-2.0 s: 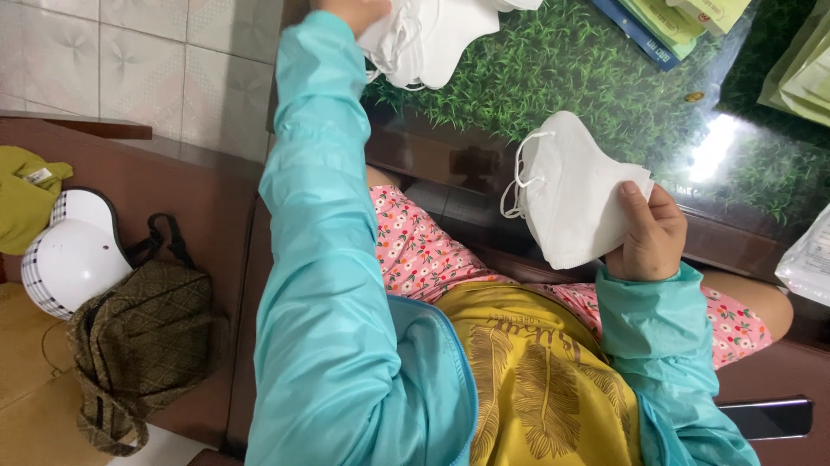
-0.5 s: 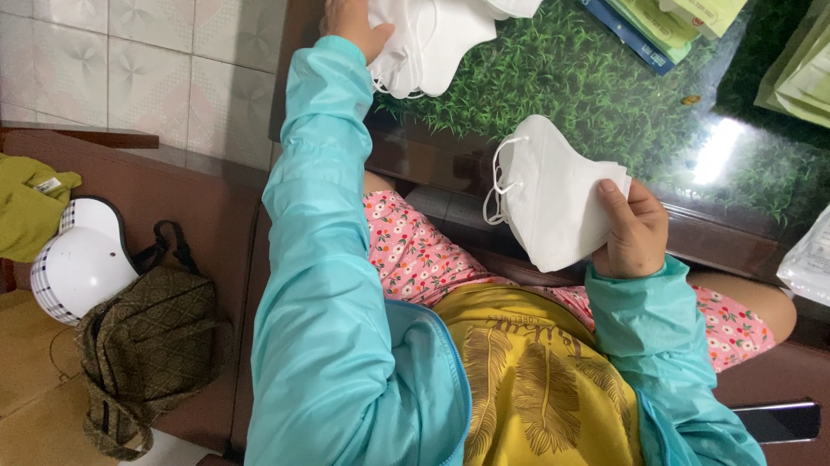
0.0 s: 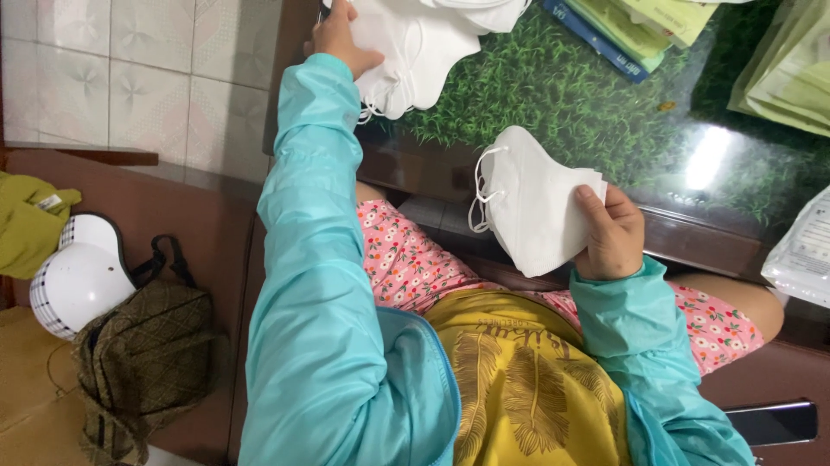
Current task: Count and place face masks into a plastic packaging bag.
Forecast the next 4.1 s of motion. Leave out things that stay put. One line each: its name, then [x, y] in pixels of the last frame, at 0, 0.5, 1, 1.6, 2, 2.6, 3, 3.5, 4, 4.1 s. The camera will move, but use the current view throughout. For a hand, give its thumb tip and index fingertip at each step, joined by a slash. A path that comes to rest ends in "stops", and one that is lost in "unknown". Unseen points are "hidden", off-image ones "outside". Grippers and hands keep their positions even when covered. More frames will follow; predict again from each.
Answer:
stack of white face masks: [538, 202] [543, 201] [540, 208] [546, 206] [565, 197] [588, 200] [586, 203] stops
white folded face mask: hidden hidden [380, 61] [406, 84] [448, 124] [440, 107] [462, 129] [457, 126] [450, 106] [446, 107]
left hand: [378, 56]/[355, 22] [366, 28]/outside [351, 55]/[334, 21] [375, 88]/[369, 88] [417, 92]/[422, 65] [460, 126]/[459, 88] [441, 112]/[436, 116] [459, 132]/[444, 116] [479, 121]/[472, 125] [496, 129]/[473, 118]
right hand: [584, 189]/[581, 185] [585, 182]/[584, 187] [587, 194]/[583, 188] [594, 196]/[589, 189] [613, 192]/[606, 184] [637, 198]/[628, 192] [637, 200]/[627, 191] [631, 196]/[622, 187] stops

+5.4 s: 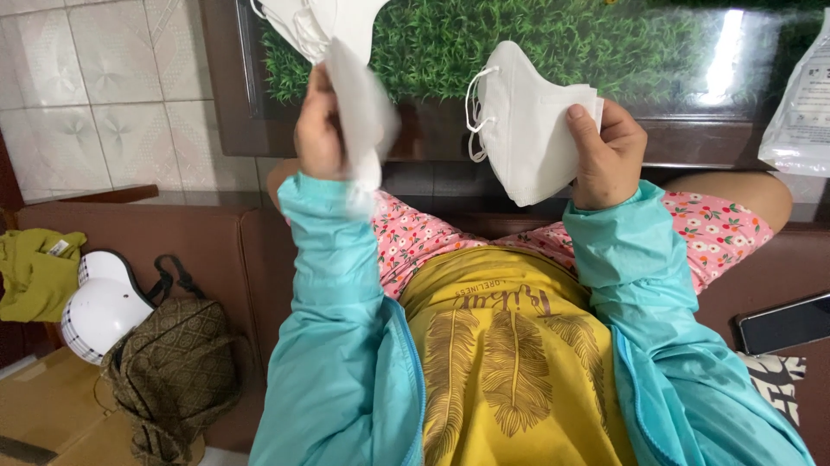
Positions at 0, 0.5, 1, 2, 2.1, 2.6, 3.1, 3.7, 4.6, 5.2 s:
stack of white face masks: [534, 124] [521, 154] [521, 167] [516, 155] [514, 155] [506, 154] [505, 154] [512, 149] [503, 115] [524, 116]
white folded face mask: [361, 114] [492, 157] [514, 177] hidden hidden hidden hidden hidden hidden hidden
white folded face mask: hidden hidden hidden [361, 16] [363, 13] [337, 64] [337, 49] [332, 63] [466, 95] [428, 172]
left hand: [335, 92]/[354, 63] [493, 126]/[507, 68] [521, 157]/[531, 131] [357, 22]/[320, 17] [359, 19]/[321, 14] [343, 86]/[332, 87] [387, 56]/[356, 51] [295, 68]/[299, 79] [493, 142]/[488, 135] [404, 129]/[409, 131]
right hand: [576, 110]/[571, 100] [555, 123]/[551, 119] [550, 130]/[536, 125] [536, 139]/[542, 116] [535, 138]/[543, 115] [526, 136]/[533, 113] [525, 138]/[532, 114] [533, 136]/[542, 112] [500, 129]/[520, 98] [538, 116]/[552, 92]

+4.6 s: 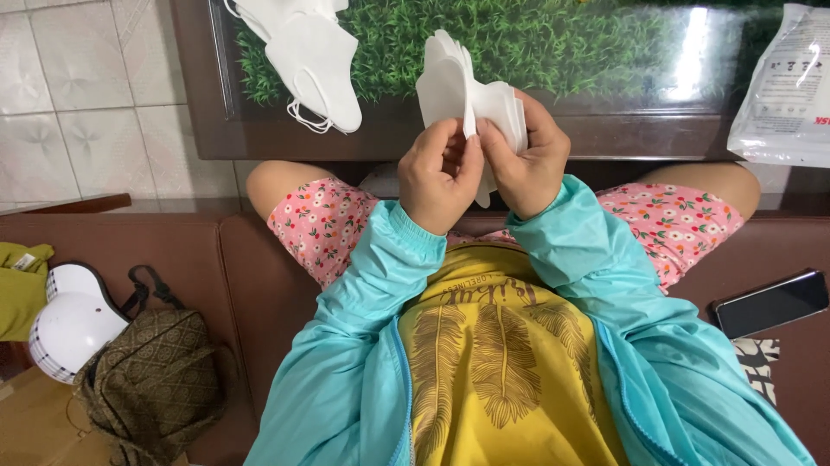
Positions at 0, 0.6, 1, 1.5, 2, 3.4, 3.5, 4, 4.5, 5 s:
stack of white face masks: [482, 110] [503, 111] [484, 156] [498, 97] [475, 84] [471, 100] [480, 98] [491, 104] stops
white folded face mask: [445, 91] [410, 168] [476, 164] hidden hidden hidden hidden hidden hidden hidden
left hand: [473, 137]/[468, 130] [384, 125]/[389, 128] [482, 119]/[472, 119] [475, 99]/[451, 73] [445, 110]/[461, 90] [445, 150]/[439, 105] [458, 151]/[452, 106] [477, 167]/[471, 108] [469, 153]/[469, 127] [472, 159]/[475, 128]
right hand: [480, 124]/[498, 93] [516, 110]/[528, 87] [507, 133]/[502, 110] [525, 113]/[540, 79] [468, 182]/[493, 118] [735, 93]/[749, 56] [658, 115]/[639, 84] [492, 174]/[506, 130] [538, 134]/[551, 80] [506, 162]/[519, 126]

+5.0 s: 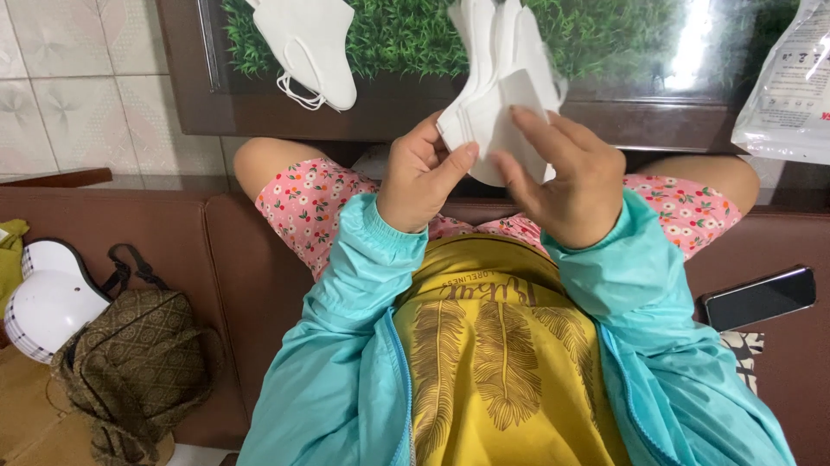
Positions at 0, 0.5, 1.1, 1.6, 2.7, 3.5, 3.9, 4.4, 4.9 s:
stack of white face masks: [501, 91] [489, 97] [501, 91] [505, 107] [461, 95] [474, 101] [468, 96] [473, 102] [460, 109]
left hand: [473, 145]/[477, 111] [471, 149]/[474, 117] [472, 140]/[472, 109] [465, 142]/[465, 115] [421, 127]/[425, 100] [429, 109]/[452, 113] [446, 118]/[457, 117] [470, 141]/[467, 121] [447, 137]/[443, 107]
right hand: [508, 149]/[524, 110] [514, 160]/[522, 103] [565, 135]/[544, 103] [555, 123]/[566, 90] [700, 67]/[761, 29] [456, 165]/[471, 136] [477, 155]/[467, 131] [487, 142]/[485, 133] [698, 47]/[704, 59]

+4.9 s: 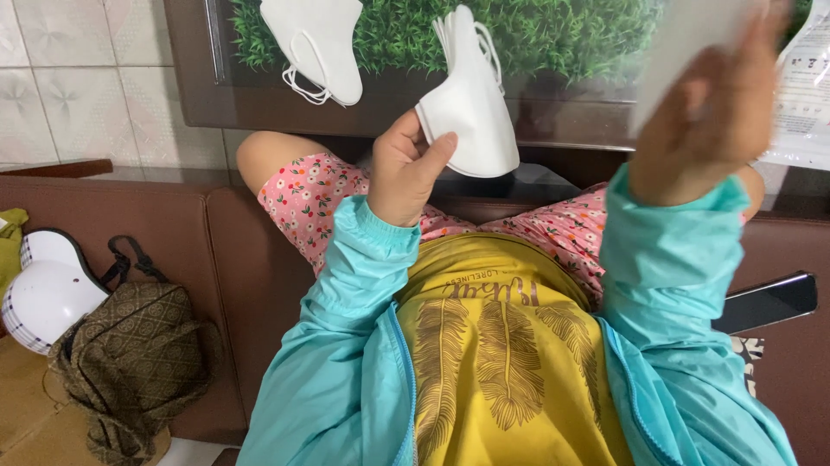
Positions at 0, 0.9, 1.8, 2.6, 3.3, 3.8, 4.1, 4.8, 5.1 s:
stack of white face masks: [468, 106] [479, 99] [487, 116] [475, 99] [582, 72] [483, 90] [483, 91] [603, 55] [485, 78]
left hand: [454, 135]/[450, 104] [478, 129]/[481, 109] [461, 132]/[457, 110] [470, 127]/[468, 115] [436, 121]/[432, 116] [471, 125]/[472, 114] [469, 123]/[476, 116] [424, 110]/[427, 105] [474, 122]/[484, 110]
right hand: [712, 49]/[717, 61] [477, 154]/[487, 116] [526, 125]/[527, 98] [470, 150]/[487, 114] [641, 69]/[665, 17] [485, 140]/[500, 101] [477, 147]/[498, 99] [632, 83]/[623, 46] [490, 131]/[508, 89]

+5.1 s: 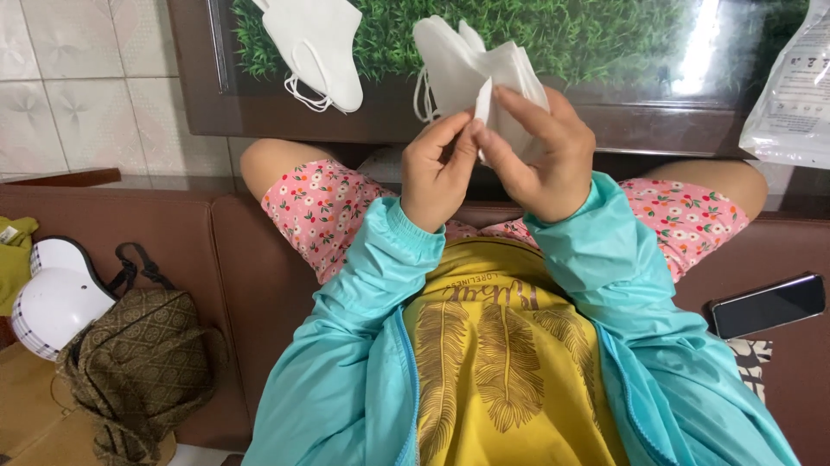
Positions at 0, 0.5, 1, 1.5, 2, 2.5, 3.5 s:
stack of white face masks: [482, 84] [471, 84] [476, 87] [567, 73] [481, 92] [482, 104] [504, 86]
left hand: [473, 128]/[483, 115] [494, 130]/[480, 109] [487, 131]/[482, 111] [439, 114]/[443, 113] [475, 128]/[484, 108] [469, 132]/[461, 85] [509, 130]/[488, 15]
right hand: [489, 136]/[506, 94] [498, 134]/[493, 100] [510, 134]/[510, 98] [585, 96]/[660, 24] [513, 123]/[553, 56] [531, 127]/[552, 78] [505, 101]/[507, 82]

